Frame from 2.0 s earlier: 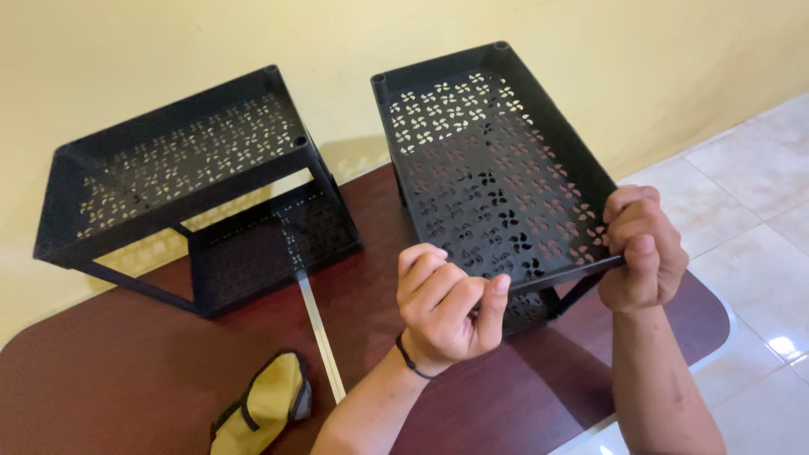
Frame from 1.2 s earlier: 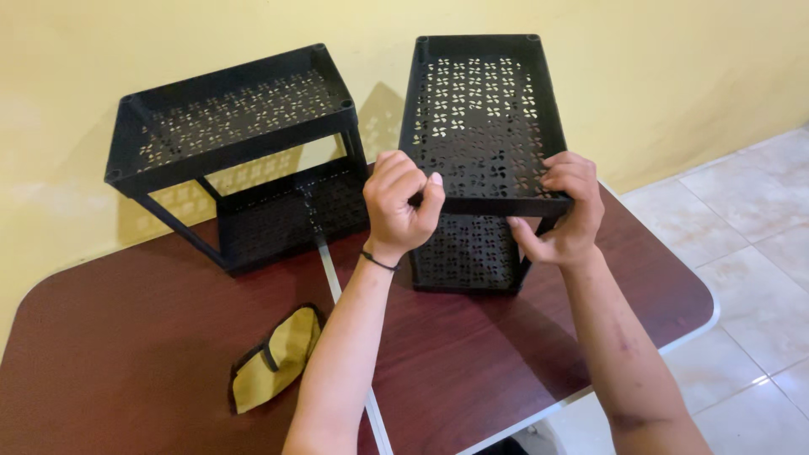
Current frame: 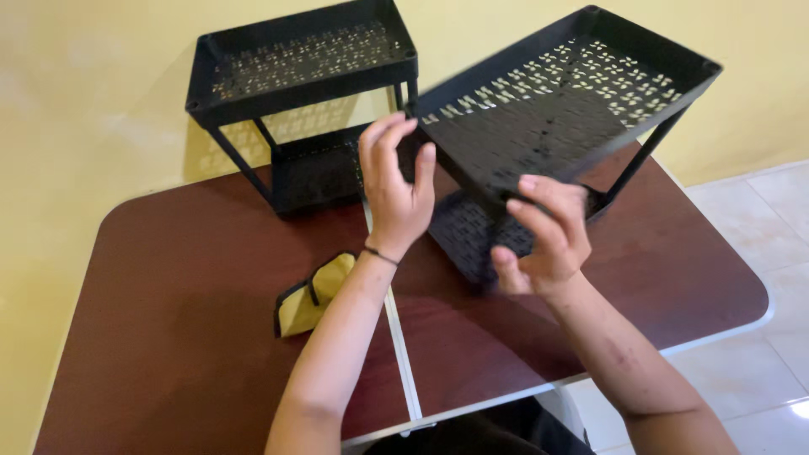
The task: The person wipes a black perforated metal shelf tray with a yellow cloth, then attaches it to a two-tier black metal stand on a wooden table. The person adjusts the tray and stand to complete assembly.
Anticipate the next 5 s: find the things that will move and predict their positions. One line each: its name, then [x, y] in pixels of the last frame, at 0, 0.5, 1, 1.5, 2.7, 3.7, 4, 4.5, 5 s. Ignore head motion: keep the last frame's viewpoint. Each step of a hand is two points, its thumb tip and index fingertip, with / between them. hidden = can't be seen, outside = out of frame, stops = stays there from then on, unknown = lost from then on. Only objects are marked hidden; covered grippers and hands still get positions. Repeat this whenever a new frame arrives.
black two-tier perforated rack: [544, 145] [521, 158] [465, 101] outside outside outside [264, 5] [266, 19] [287, 108]
yellow cloth with dark trim: [313, 297] [313, 297] [313, 297] [313, 297] [313, 297] [313, 297] [313, 297] [313, 297] [308, 324]
left hand: [439, 147]/[416, 123] [448, 228]/[424, 192] [284, 130]/[227, 81] outside [144, 101]/[71, 69] [215, 128]/[167, 112] [221, 139]/[170, 110] [217, 135]/[164, 104] [298, 349]/[295, 291]
right hand: [499, 248]/[521, 209] [629, 156]/[648, 134] [733, 74]/[706, 64] outside [391, 12]/outside [402, 83]/[406, 71] [400, 84]/[405, 67] [404, 85]/[409, 73] [331, 305]/[310, 291]

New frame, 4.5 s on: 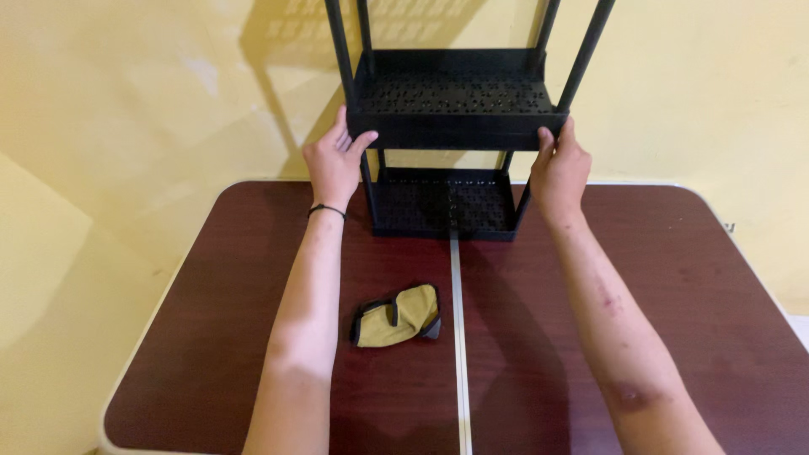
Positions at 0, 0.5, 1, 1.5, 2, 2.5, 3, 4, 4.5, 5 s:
black two-tier perforated rack: [455, 53] [449, 114] stops
yellow cloth with dark trim: [397, 316] [392, 315] [423, 271] [471, 283] [500, 299] [533, 298] [526, 312] [569, 286] [578, 286] [693, 287]
left hand: [374, 134]/[345, 102] [371, 338]/[383, 285] [390, 280]/[388, 276] [456, 293]/[438, 245] [480, 256]/[480, 236] [483, 319]/[496, 284] [490, 295]/[482, 245] [527, 289]/[549, 260] [532, 319]/[543, 287] [633, 310]/[638, 282]
right hand: [544, 130]/[551, 121] [419, 305]/[405, 286] [457, 282]/[460, 277] [479, 299]/[485, 296] [506, 313]/[516, 307] [589, 339]/[578, 328] [557, 308]/[570, 283] [576, 293]/[584, 261] [591, 292]/[577, 271] [708, 335]/[679, 315]

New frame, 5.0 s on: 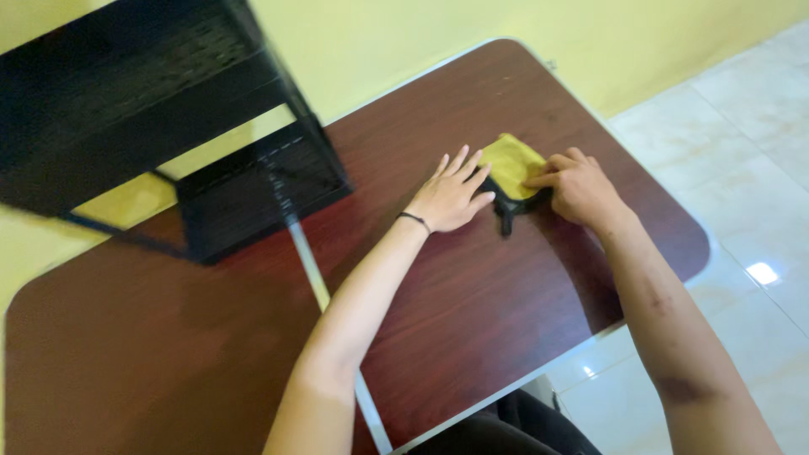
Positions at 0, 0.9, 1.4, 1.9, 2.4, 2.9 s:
black two-tier perforated rack: [114, 82] [114, 82] [138, 59] outside outside outside
black two-tier perforated rack: [209, 171] [209, 171] [229, 169] [339, 110] [365, 94] [371, 89]
yellow cloth with dark trim: [513, 173] [547, 200] stops
left hand: [490, 199]/[487, 166] [114, 257]/[63, 253] [56, 160]/[0, 153] [216, 105]/[150, 93] [251, 82]/[167, 51] [294, 113]/[206, 72]
right hand: [557, 190]/[529, 183] [324, 128]/[341, 63] [296, 66]/[308, 12] outside outside [509, 27]/outside

